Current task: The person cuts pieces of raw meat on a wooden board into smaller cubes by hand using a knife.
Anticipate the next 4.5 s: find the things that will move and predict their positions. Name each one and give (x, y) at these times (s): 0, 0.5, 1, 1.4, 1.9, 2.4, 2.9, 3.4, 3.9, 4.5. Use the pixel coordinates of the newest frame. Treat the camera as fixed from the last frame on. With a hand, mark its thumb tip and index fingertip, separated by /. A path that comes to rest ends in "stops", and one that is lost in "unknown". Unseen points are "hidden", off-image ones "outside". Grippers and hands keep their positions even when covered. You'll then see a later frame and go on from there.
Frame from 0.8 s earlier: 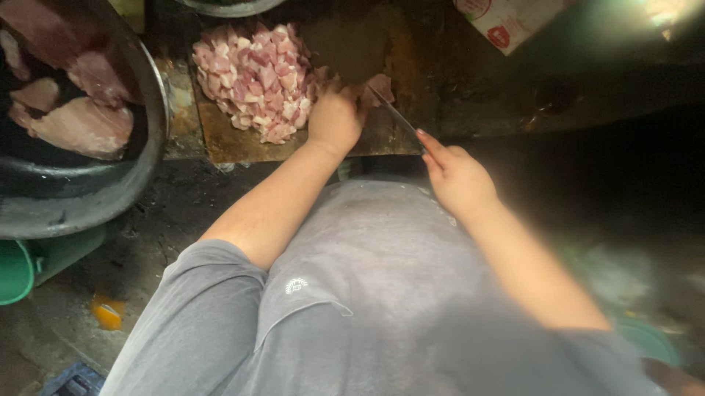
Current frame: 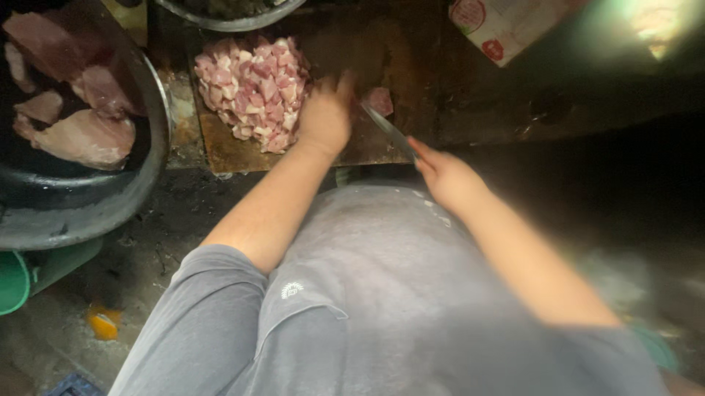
kitchen knife: (392, 132) (422, 140) (407, 132) (401, 125) (391, 122) (422, 145) (419, 142) (392, 138) (373, 123) (411, 147)
small piece of raw meat: (380, 101) (380, 98) (383, 98) (381, 97) (381, 97) (383, 103) (365, 105) (357, 107) (353, 107) (363, 102)
left hand: (349, 108)/(349, 86) (358, 107)/(365, 86) (370, 106)/(368, 97) (370, 106)/(369, 99) (359, 97)/(358, 84) (388, 107)/(382, 96) (363, 120)/(370, 112) (350, 120)/(345, 111) (353, 120)/(348, 117) (362, 109)/(360, 99)
right hand: (416, 163)/(409, 135) (444, 181)/(442, 153) (428, 168)/(424, 139) (418, 165)/(417, 134) (410, 154)/(405, 125) (443, 185)/(442, 157) (441, 181)/(440, 153) (414, 173)/(409, 145) (388, 147)/(382, 120) (434, 187)/(432, 160)

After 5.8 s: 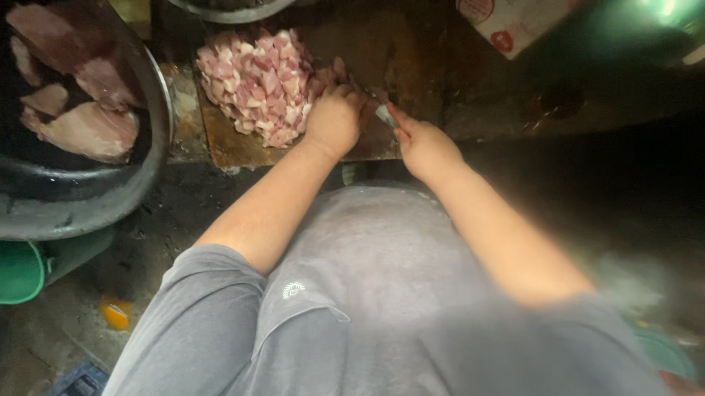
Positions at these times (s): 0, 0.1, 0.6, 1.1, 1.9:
kitchen knife: (384, 113) (387, 119) (418, 138) (402, 115) (427, 162)
left hand: (366, 108)/(360, 101) (358, 108)/(353, 90) (382, 108)/(374, 103) (383, 107)/(377, 103) (340, 110)/(338, 101)
right hand: (398, 134)/(390, 105) (407, 149)/(399, 121) (439, 181)/(439, 150) (414, 140)/(411, 109) (453, 195)/(448, 169)

